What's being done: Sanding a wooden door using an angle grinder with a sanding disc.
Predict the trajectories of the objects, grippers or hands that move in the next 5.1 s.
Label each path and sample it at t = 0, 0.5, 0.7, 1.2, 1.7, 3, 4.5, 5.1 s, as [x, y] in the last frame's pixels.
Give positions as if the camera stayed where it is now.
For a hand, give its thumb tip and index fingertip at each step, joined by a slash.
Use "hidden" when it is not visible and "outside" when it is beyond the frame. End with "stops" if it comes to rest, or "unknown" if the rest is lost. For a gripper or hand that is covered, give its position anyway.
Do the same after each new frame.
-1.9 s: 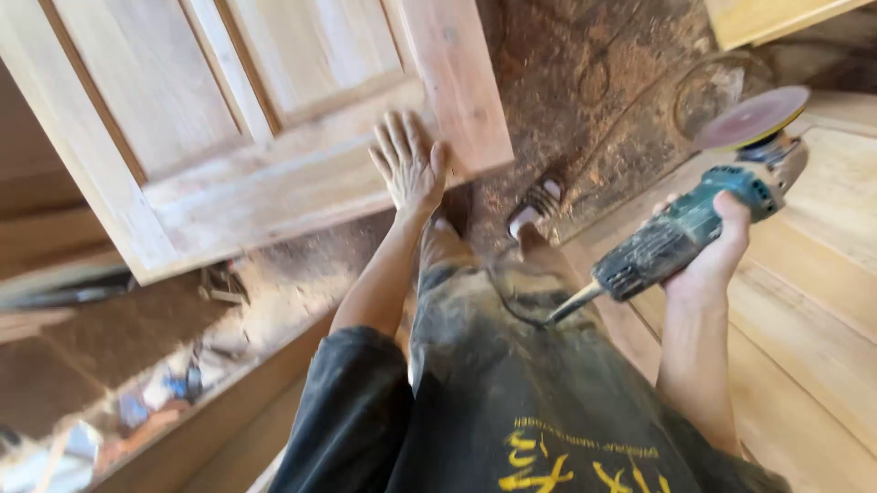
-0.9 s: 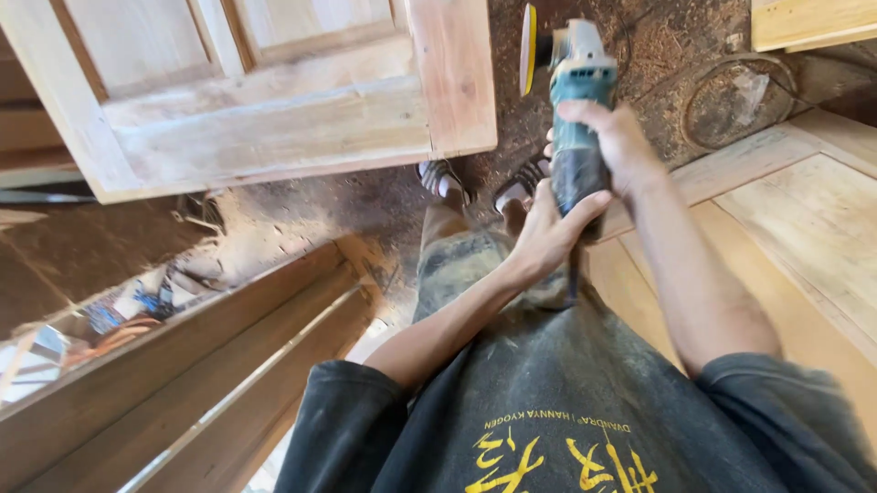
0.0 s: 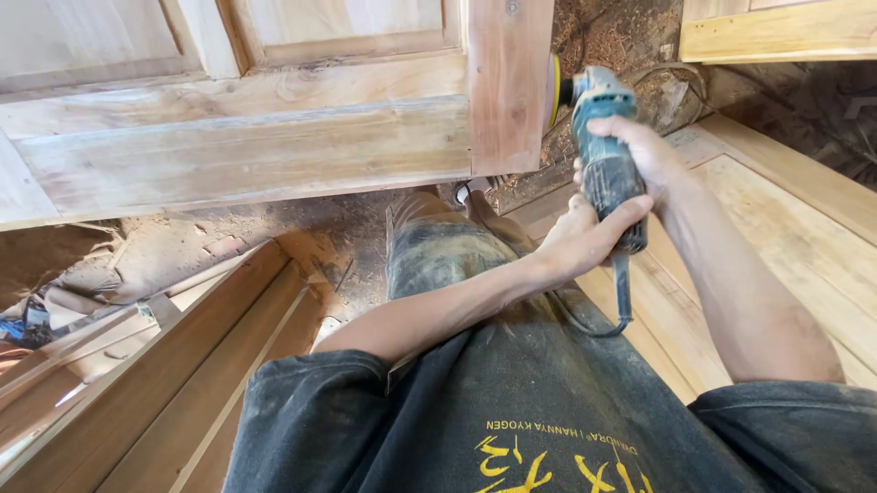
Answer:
teal angle grinder with sanding disc: [606, 144] [604, 132] [592, 205] [557, 277] [425, 290] [331, 252] [464, 248] [263, 261]
left hand: [671, 195]/[616, 224] [630, 203]/[614, 220] [615, 278]/[595, 298] [521, 348]/[499, 303] [367, 335]/[367, 281] [268, 292]/[278, 238] [396, 290]/[397, 247] [168, 307]/[201, 270]
right hand: [593, 117]/[589, 130] [591, 117]/[587, 117] [586, 191]/[573, 200] [573, 262]/[555, 253] [437, 284]/[422, 267] [338, 238]/[342, 234] [474, 246]/[463, 226] [274, 259]/[282, 240]

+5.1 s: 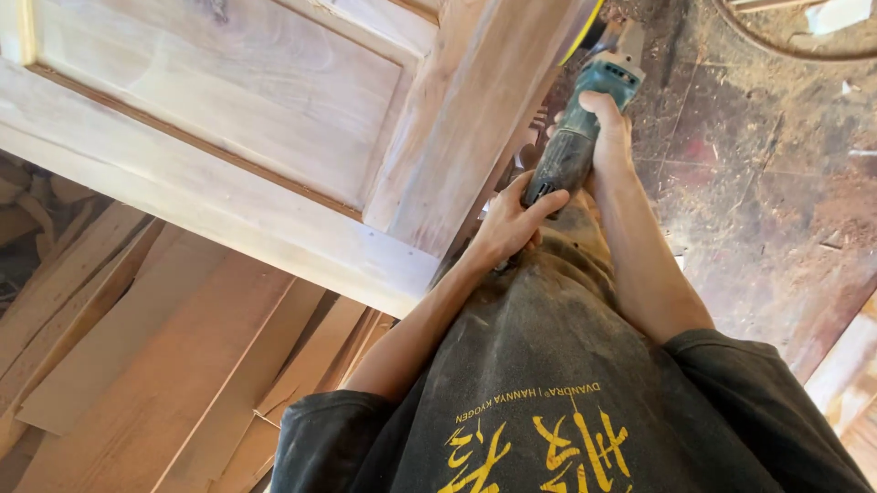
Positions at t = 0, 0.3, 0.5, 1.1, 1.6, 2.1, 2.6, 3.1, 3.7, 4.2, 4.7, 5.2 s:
teal angle grinder with sanding disc: [584, 112] [562, 155] [552, 172] outside [495, 98] [500, 312] [533, 291] [491, 298] [483, 296] [486, 279] [498, 258] [515, 227]
left hand: [559, 198]/[547, 182] [539, 240]/[520, 217] [530, 254]/[514, 233] [632, 132]/[594, 106] [629, 152]/[576, 101] [528, 342]/[521, 310] [522, 309]/[523, 293] [478, 332]/[481, 295] [474, 327]/[475, 288] [474, 310]/[480, 275] [487, 287]/[492, 257] [507, 261]/[510, 237]
right hand: [591, 101]/[577, 101] [556, 142]/[553, 151] [545, 158]/[545, 165] outside [520, 117]/[474, 119] [545, 319]/[508, 283] [591, 279]/[537, 257] [538, 286]/[499, 260] [524, 284]/[486, 261] [529, 280]/[490, 247] [543, 254]/[503, 226] [566, 212]/[521, 194]

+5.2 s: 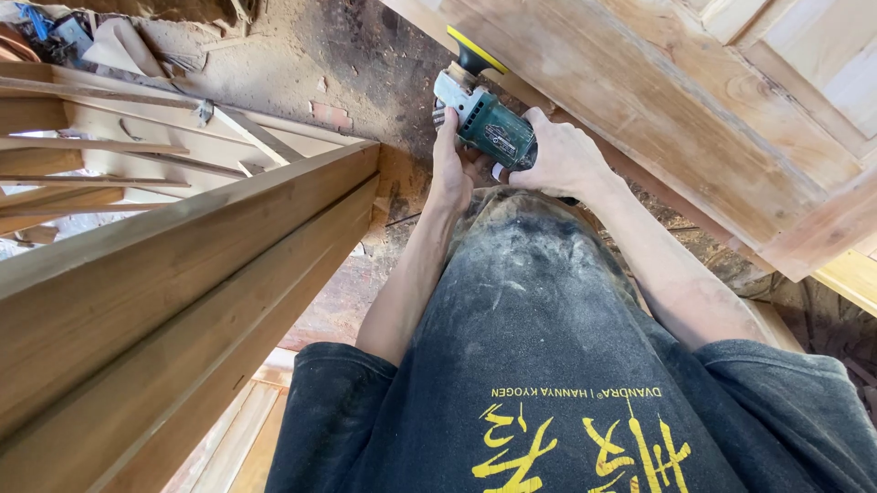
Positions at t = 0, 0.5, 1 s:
teal angle grinder with sanding disc: [488, 122] [521, 143] [543, 164]
left hand: [449, 111]/[468, 113] [479, 132]/[491, 141] [507, 154]/[524, 158]
right hand: [510, 179]/[523, 128] [532, 197]/[554, 141] [563, 221]/[582, 168]

